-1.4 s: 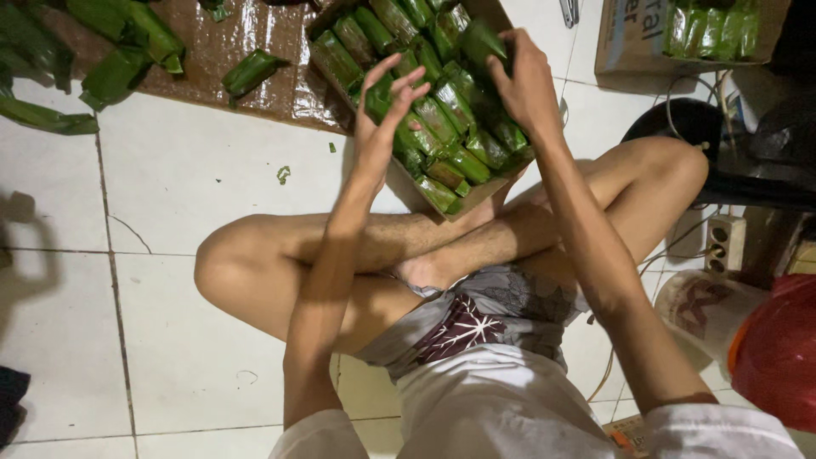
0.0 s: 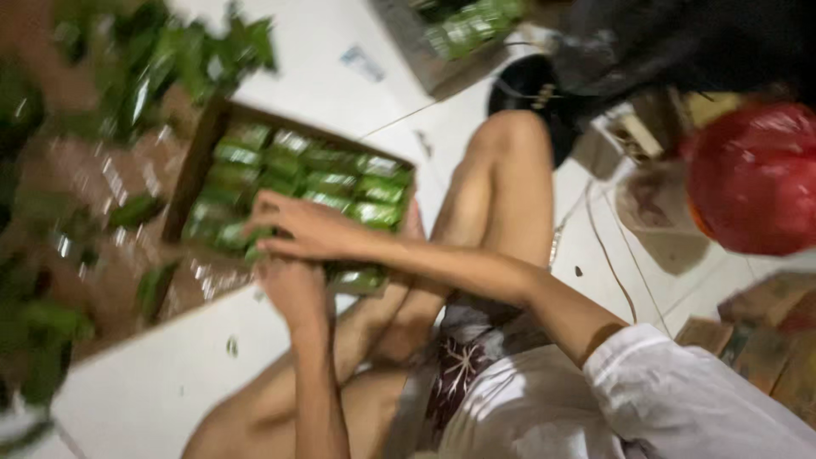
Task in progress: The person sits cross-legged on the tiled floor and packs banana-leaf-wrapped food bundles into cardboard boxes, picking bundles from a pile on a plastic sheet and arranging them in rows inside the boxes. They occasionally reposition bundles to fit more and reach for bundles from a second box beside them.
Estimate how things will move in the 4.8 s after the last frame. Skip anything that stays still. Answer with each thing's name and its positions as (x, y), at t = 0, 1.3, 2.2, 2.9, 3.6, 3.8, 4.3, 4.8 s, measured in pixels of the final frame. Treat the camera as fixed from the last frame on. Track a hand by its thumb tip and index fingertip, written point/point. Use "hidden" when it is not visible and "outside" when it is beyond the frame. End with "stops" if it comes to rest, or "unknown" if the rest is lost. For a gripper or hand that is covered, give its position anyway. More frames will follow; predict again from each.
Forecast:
banana-leaf bundle: (236, 235) (271, 202) stops
banana-leaf bundle: hidden hidden hidden hidden (275, 12) (275, 12) (275, 12) (356, 33)
left hand: (308, 253)/(291, 242) (317, 239)/(298, 235) (334, 220)/(314, 212) (331, 223)/(310, 217) (286, 229)/(258, 210) (274, 225)/(236, 212) (273, 199)/(212, 177) (276, 205)/(221, 185)
right hand: (264, 246)/(252, 229) (676, 121)/(674, 109) unknown

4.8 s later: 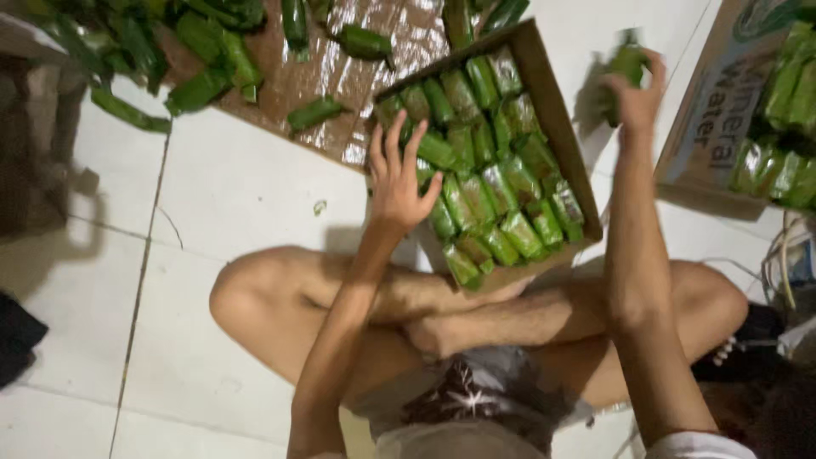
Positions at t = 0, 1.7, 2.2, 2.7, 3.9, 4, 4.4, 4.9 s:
banana-leaf bundle: (436, 150) (430, 170) (443, 156) hidden (457, 161) (455, 167) (449, 157) (449, 157)
banana-leaf bundle: (624, 74) (499, 118) (504, 118) (501, 133) (460, 134) (458, 137) (459, 150) (459, 150)
banana-leaf bundle: (315, 113) (315, 113) (315, 113) (315, 113) (315, 113) (315, 113) (315, 113) (307, 96)
left hand: (439, 174)/(423, 124) (417, 153)/(412, 139) (433, 159)/(418, 129) unknown
right hand: (602, 71)/(640, 26) (459, 157)/(465, 118) (465, 143)/(482, 120) (440, 169)/(465, 146) (469, 161)/(477, 135) (468, 166)/(472, 141) (463, 142)/(472, 115) (470, 146)/(486, 111)

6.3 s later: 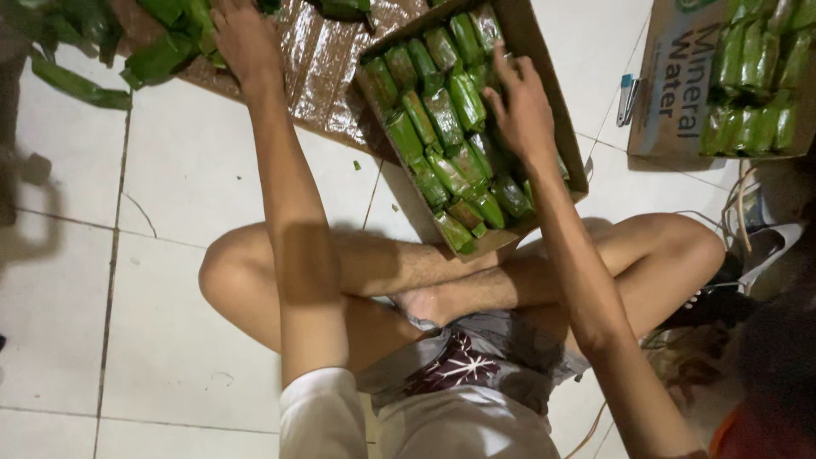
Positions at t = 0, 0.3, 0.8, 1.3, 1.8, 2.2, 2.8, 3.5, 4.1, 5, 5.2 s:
banana-leaf bundle: hidden hidden outside (281, 44) (346, 143) (368, 143) (492, 41) (496, 45) (496, 57) hidden hidden
banana-leaf bundle: (208, 32) (208, 32) (208, 32) (208, 32) (208, 32) (208, 32) (222, 25) (239, 16) (260, 14) (418, 23) (382, 52)
right hand: (490, 89)/(502, 41) (551, 94)/(567, 57) (554, 130)/(564, 103) (533, 148)/(533, 126) (444, 142)/(440, 122) (418, 178)/(425, 131) (505, 74)/(499, 38) (500, 86)/(526, 55) (505, 79)/(519, 76) (419, 37)/(413, 33) (383, 54)/(391, 53)

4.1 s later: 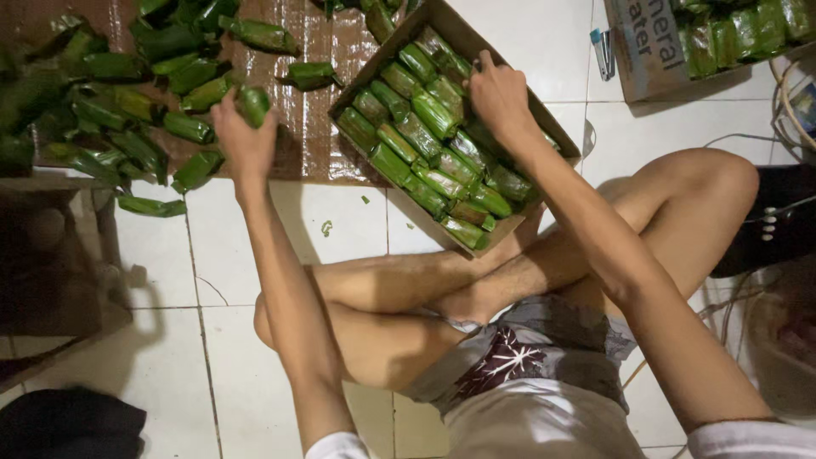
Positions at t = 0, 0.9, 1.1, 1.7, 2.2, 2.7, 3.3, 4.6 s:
banana-leaf bundle: (252, 105) (369, 64) (353, 97) (364, 123) (362, 114) stops
banana-leaf bundle: hidden hidden hidden hidden outside outside outside (371, 102)
left hand: (280, 103)/(232, 78) (416, 125)/(406, 120) (432, 155)/(420, 150) (435, 153)/(427, 135) (453, 130)/(420, 96) (456, 123)/(427, 94) (452, 125)/(423, 96) (446, 136)/(427, 126)
right hand: (466, 77)/(479, 70) (375, 74)/(371, 72) (354, 98)/(363, 94) (350, 100)/(361, 90) outside outside outside (390, 108)/(380, 79)

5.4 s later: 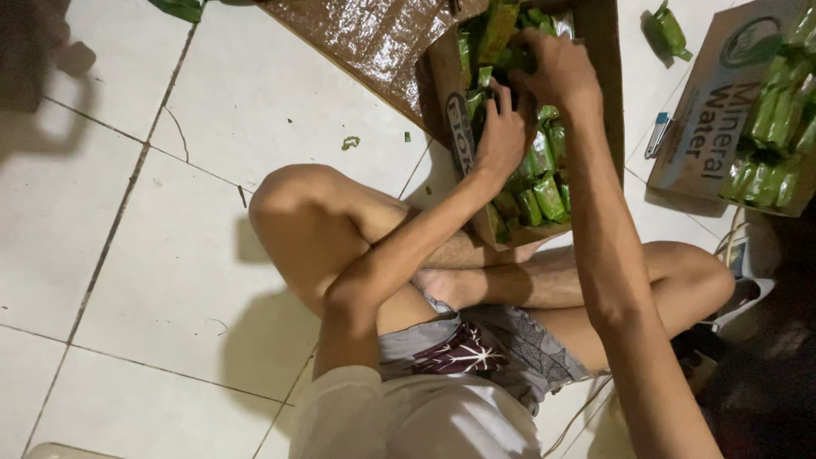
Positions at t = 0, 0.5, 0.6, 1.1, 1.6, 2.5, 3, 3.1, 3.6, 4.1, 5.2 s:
banana-leaf bundle: (498, 31) (503, 38) (503, 38) (493, 37) (488, 49) stops
banana-leaf bundle: (667, 33) (667, 33) (667, 33) (667, 33) (667, 33) (667, 33) (667, 33) (667, 33) (667, 33) (642, 35) (705, 126)
banana-leaf bundle: hidden hidden hidden (569, 44) (569, 44) (569, 44) (569, 44) (569, 44) (569, 44) (569, 44) (590, 55)
left hand: (518, 125)/(517, 88) (512, 125)/(511, 88) (513, 123)/(512, 87) (519, 129)/(523, 94) (522, 126)/(529, 91) (519, 104)/(516, 97) (531, 106)/(526, 93) (532, 108)/(534, 85) (548, 102)/(557, 69) (544, 107)/(548, 70) (566, 74)/(575, 47)
right hand: (514, 73)/(524, 36) (533, 59)/(560, 19) (523, 54)/(548, 18) (476, 52)/(513, 13) (501, 55)/(518, 21) (523, 38)/(547, 25) (619, 6)/outside (638, 10)/outside (598, 90)/(644, 5) (601, 97)/(646, 17) (683, 147)/(727, 119)

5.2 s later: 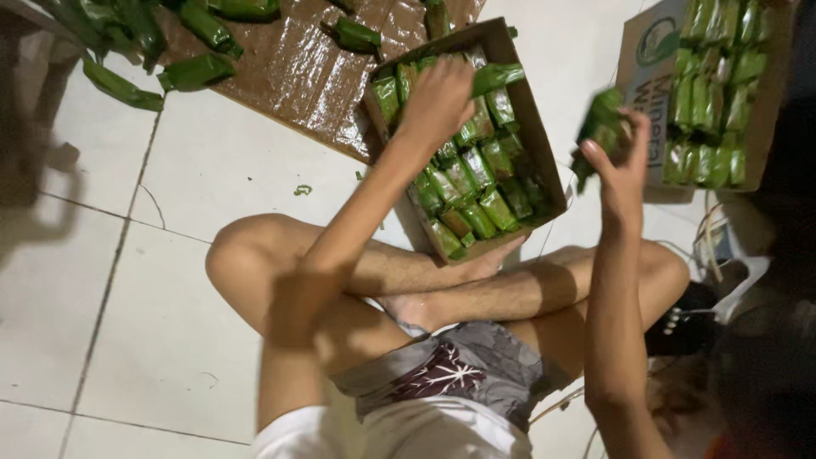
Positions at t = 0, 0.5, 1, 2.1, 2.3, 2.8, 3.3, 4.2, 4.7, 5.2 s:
banana-leaf bundle: (602, 121) (464, 50) (468, 46) (478, 70) (464, 66) hidden hidden hidden hidden hidden
banana-leaf bundle: (495, 78) (408, 115) (405, 102) (400, 104) (433, 104) (481, 44) (492, 25) hidden hidden hidden
left hand: (465, 98)/(466, 74) (411, 123)/(397, 114) (408, 107)/(396, 99) (408, 115)/(407, 120) (416, 135)/(413, 111) (359, 90)/(352, 64) (360, 87)/(349, 62) (362, 148)/(342, 91) (369, 145)/(338, 73) (365, 149)/(336, 72)
right hand: (582, 142)/(616, 111) (433, 68)/(448, 37) (449, 55)/(452, 43) (449, 86)/(457, 53) (433, 117)/(449, 87) (466, 47)/(489, 14) (479, 33)/outside outside outside unknown

